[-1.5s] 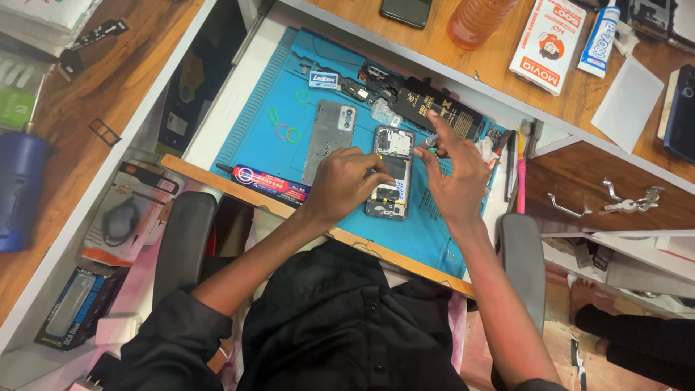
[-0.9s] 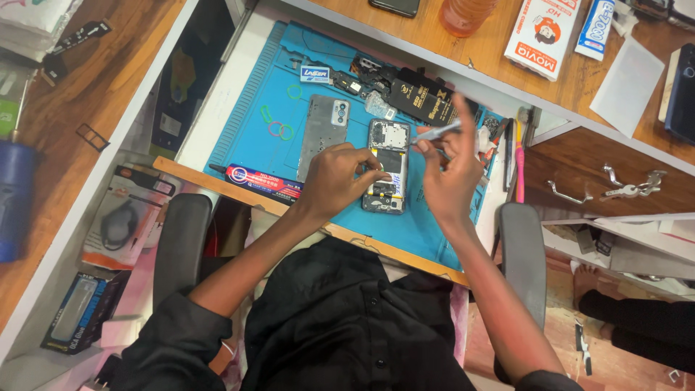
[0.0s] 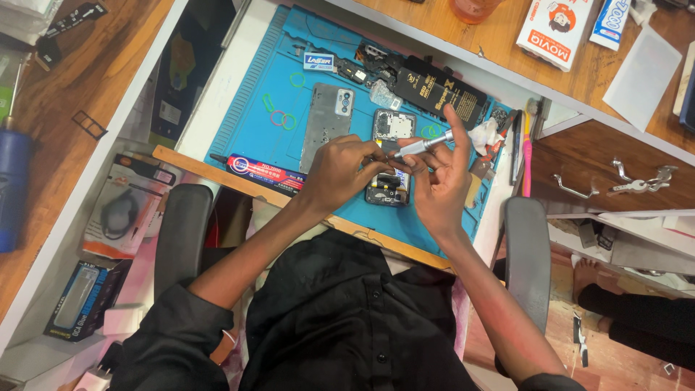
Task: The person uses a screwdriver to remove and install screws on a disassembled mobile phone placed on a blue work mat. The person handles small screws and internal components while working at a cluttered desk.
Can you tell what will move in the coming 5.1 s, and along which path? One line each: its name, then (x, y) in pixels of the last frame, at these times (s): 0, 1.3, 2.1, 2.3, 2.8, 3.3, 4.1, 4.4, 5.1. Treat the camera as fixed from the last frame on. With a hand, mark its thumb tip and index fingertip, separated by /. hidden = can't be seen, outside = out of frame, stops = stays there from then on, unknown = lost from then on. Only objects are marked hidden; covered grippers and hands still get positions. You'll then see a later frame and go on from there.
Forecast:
silver precision screwdriver: (424, 144) (432, 120) (430, 122) (420, 124) (416, 124) (425, 119) (440, 109) (409, 150) (344, 236)
left hand: (386, 168)/(383, 161) (388, 158)/(383, 152) (396, 172)/(378, 170) (392, 173)/(381, 166) (407, 206)/(385, 198) (397, 179)/(390, 169) (381, 125)/(374, 126) (387, 133)/(380, 132) (395, 188)/(404, 176)
right hand: (409, 154)/(448, 109) (425, 128)/(456, 85) (422, 129)/(452, 87) (415, 131)/(431, 92) (416, 134)/(415, 97) (408, 128)/(419, 94) (420, 112)/(468, 76) (291, 248)/(290, 220) (330, 259)/(323, 209)

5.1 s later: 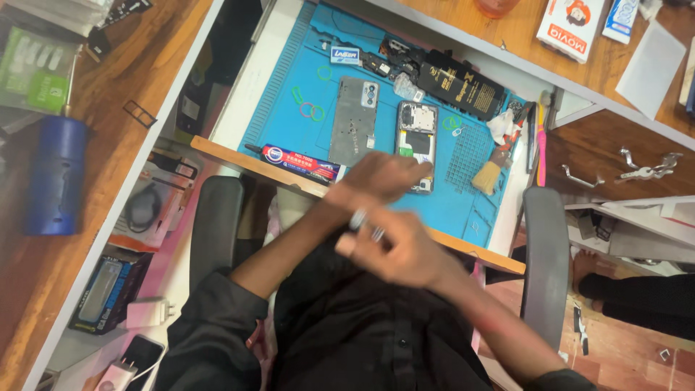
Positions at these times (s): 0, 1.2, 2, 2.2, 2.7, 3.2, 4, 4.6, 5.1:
silver precision screwdriver: (367, 226) (390, 105) (403, 119) hidden hidden hidden hidden hidden hidden
left hand: (409, 182)/(418, 171) (432, 211)/(413, 201) (406, 161)/(405, 154) (379, 130)/(377, 114) (384, 140)/(387, 127) (380, 145)/(383, 128) (381, 137)/(382, 120) (383, 133)/(385, 123) (379, 147)/(379, 132)
right hand: (354, 248)/(346, 201) (359, 137)/(357, 121) (384, 114)/(384, 116) (401, 131)/(394, 131) (395, 134)/(389, 136) (393, 135)/(388, 139) (391, 135)/(387, 137) (398, 133)/(389, 138) (389, 143)/(389, 143)

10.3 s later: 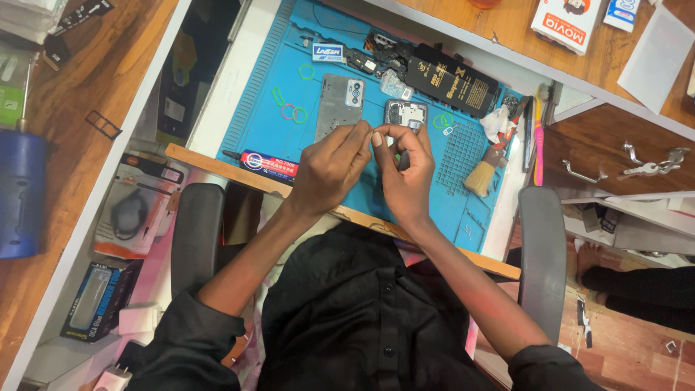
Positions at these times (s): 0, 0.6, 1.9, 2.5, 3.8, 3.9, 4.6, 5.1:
silver precision screwdriver: hidden hidden (397, 154) hidden (414, 123) (414, 124) (434, 128) (433, 133)
right hand: (373, 138)/(374, 137) (373, 138)/(375, 135) (376, 140)/(379, 138) (382, 136)/(379, 137) (377, 139)/(377, 140) (381, 137)/(378, 137) (381, 140)/(389, 140) (376, 146)/(387, 138)

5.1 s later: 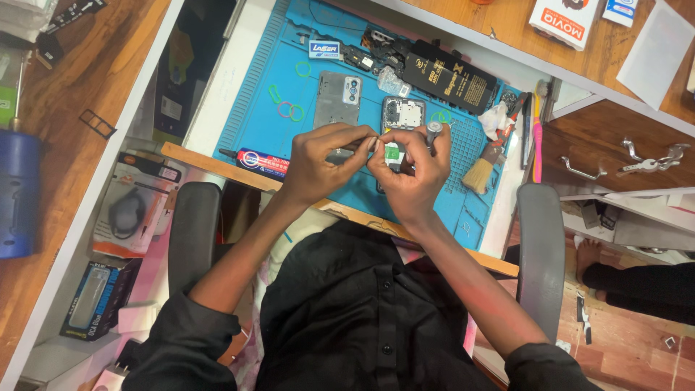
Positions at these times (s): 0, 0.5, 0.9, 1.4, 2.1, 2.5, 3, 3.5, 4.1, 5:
silver precision screwdriver: (432, 131) (430, 133) (421, 135) (403, 133) (406, 125) (410, 124) (408, 123) (410, 122) hidden hidden
left hand: (371, 143)/(372, 130) (366, 140)/(367, 128) (365, 134)/(367, 124) (364, 135)/(365, 130) (362, 140)/(364, 127) (363, 143)/(363, 129) (364, 142)/(364, 127) (357, 133)/(354, 115) (368, 138)/(370, 122) (367, 148)/(362, 128)
right hand: (375, 144)/(386, 137) (373, 143)/(383, 135) (373, 138)/(378, 125) (369, 138)/(373, 125) (372, 135)/(375, 128) (375, 137)/(376, 131) (378, 137)/(375, 133) (382, 135)/(377, 127) (384, 132)/(369, 131) (370, 139)/(370, 136)

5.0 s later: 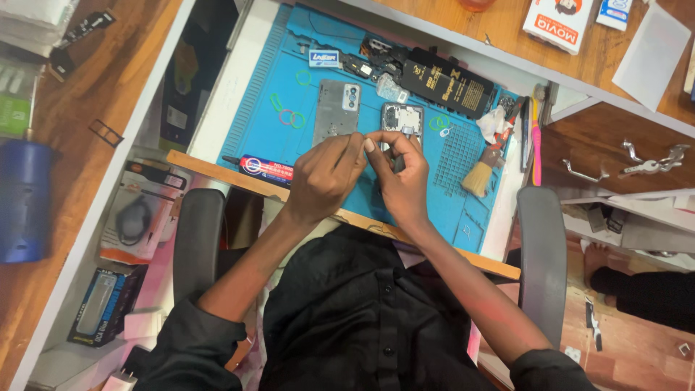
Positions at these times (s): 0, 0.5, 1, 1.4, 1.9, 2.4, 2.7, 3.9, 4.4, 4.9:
silver precision screwdriver: hidden hidden hidden hidden hidden (413, 145) (434, 129) (422, 142) (402, 179) (402, 186)
left hand: (365, 154)/(360, 134) (367, 158)/(366, 142) (365, 148)/(363, 135) (368, 148)/(363, 145) (367, 151)/(372, 138) (360, 143)/(357, 140) (374, 161)/(372, 147) (359, 158)/(364, 160) (355, 161)/(356, 154) (359, 172)/(360, 164)
right hand: (368, 145)/(369, 142) (374, 145)/(376, 144) (376, 148)/(375, 146) (380, 145)/(375, 147) (384, 150)/(375, 155) (408, 147)/(424, 97) (423, 130)/(449, 89) (404, 149)/(461, 99) (371, 177)/(366, 171) (371, 183)/(370, 171)

